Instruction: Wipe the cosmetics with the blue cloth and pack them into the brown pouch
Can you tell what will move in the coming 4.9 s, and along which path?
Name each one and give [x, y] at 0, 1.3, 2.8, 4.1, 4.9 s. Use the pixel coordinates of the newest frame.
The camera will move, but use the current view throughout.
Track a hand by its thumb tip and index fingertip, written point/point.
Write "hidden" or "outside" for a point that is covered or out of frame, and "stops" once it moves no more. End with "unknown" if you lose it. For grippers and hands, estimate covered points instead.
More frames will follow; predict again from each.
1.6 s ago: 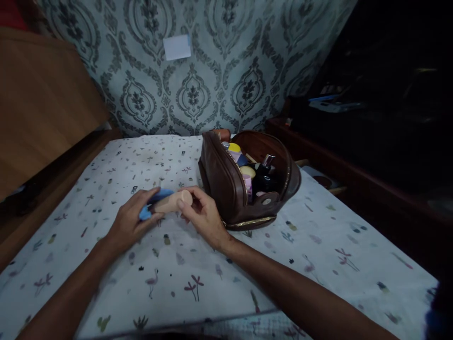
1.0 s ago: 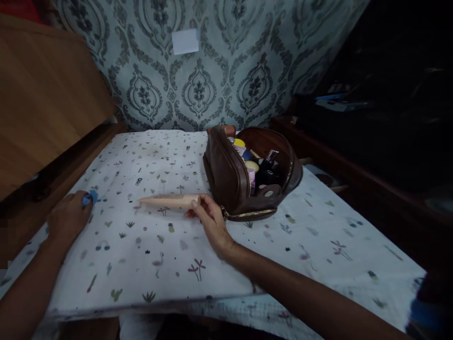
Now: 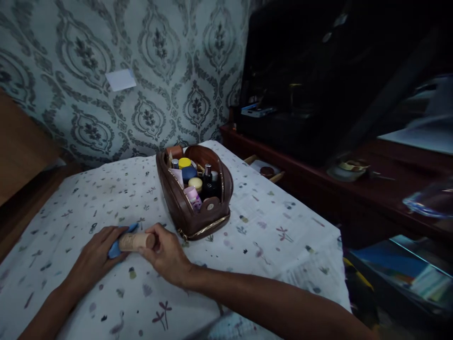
beige cosmetic tube: [134, 242] [144, 212] [199, 166] [193, 171] [194, 171]
blue cloth: [118, 246] [115, 180] [168, 171] [134, 188] [196, 206]
left hand: [125, 247]/[127, 230] [119, 182]/[123, 171] [165, 179]/[168, 177] [140, 190]/[138, 185] [188, 209]/[194, 201]
right hand: [139, 252]/[145, 240] [157, 248]/[157, 219] [204, 178]/[205, 167] [199, 188]/[201, 180] [203, 187]/[200, 181]

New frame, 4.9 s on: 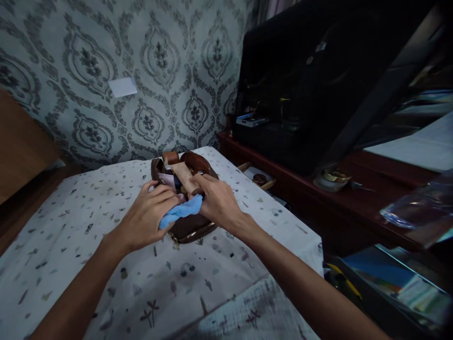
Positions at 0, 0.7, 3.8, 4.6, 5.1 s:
beige cosmetic tube: [185, 178] [186, 179] [180, 172] [180, 166] [179, 179]
blue cloth: [182, 211] [177, 165] [91, 225] stops
left hand: [177, 214]/[184, 205] [167, 165]/[168, 164] [199, 209]/[197, 185] [208, 202]/[197, 176] [156, 171]/[154, 161]
right hand: [193, 193]/[191, 187] [192, 193]/[189, 186] [191, 143]/[182, 156] [185, 147]/[178, 157] [169, 166]/[168, 160]

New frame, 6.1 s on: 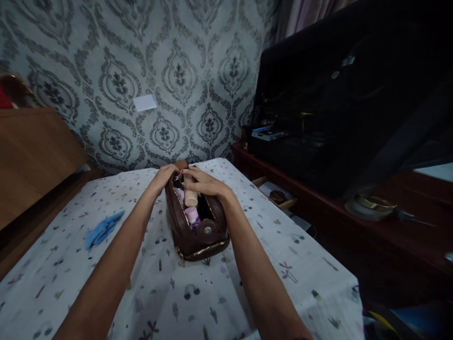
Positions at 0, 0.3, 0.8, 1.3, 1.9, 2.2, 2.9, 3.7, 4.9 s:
left hand: [176, 168]/[179, 174] [177, 162]/[180, 170] [180, 158]/[185, 169] [180, 161]/[179, 162] [181, 158]/[181, 159] [178, 158]/[178, 158] [182, 159]/[177, 155] [184, 166]/[184, 163] [181, 182]/[185, 172]
right hand: [184, 186]/[177, 177] [184, 185]/[175, 175] [185, 186]/[173, 172] [186, 187]/[172, 176] [185, 187]/[172, 177] [185, 187]/[172, 178] [184, 186]/[172, 177] [194, 175]/[186, 171] [193, 183]/[193, 173]

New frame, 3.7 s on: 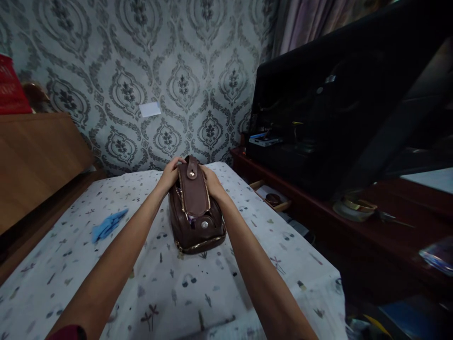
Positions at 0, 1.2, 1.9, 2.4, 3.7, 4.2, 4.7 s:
brown leather pouch: [196, 209] [197, 212] [194, 212] [191, 211] hidden hidden [187, 206]
left hand: [185, 168]/[185, 166] [183, 181]/[186, 173] [176, 187]/[178, 176] [183, 190]/[185, 181] unknown
right hand: [194, 176]/[187, 173] [193, 182]/[193, 175] [190, 187]/[197, 179] [186, 190]/[196, 179] unknown

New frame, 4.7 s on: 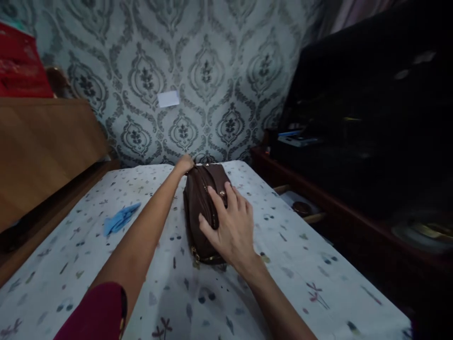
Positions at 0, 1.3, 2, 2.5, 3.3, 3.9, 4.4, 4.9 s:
brown leather pouch: [209, 210] [214, 208] [213, 208] [216, 209] [216, 209] [222, 210] [222, 210] [217, 210]
right hand: [204, 212]/[209, 189] [199, 217]/[210, 188] [189, 219]/[201, 188] [194, 218]/[207, 190] stops

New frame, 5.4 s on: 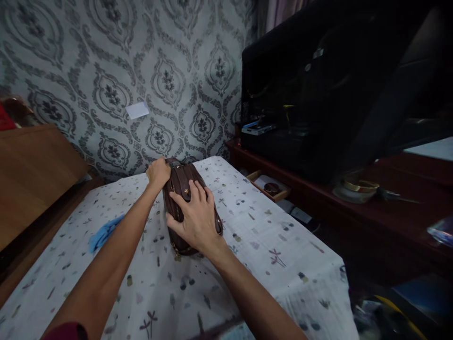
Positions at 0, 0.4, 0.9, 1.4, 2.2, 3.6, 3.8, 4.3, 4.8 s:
left hand: [167, 164]/[167, 164] [166, 165]/[168, 164] [183, 160]/[182, 160] [183, 158]/[182, 163] [173, 163]/[169, 166] [176, 162]/[173, 164] [183, 162]/[180, 163] [184, 162]/[180, 164] [179, 164]/[179, 163]

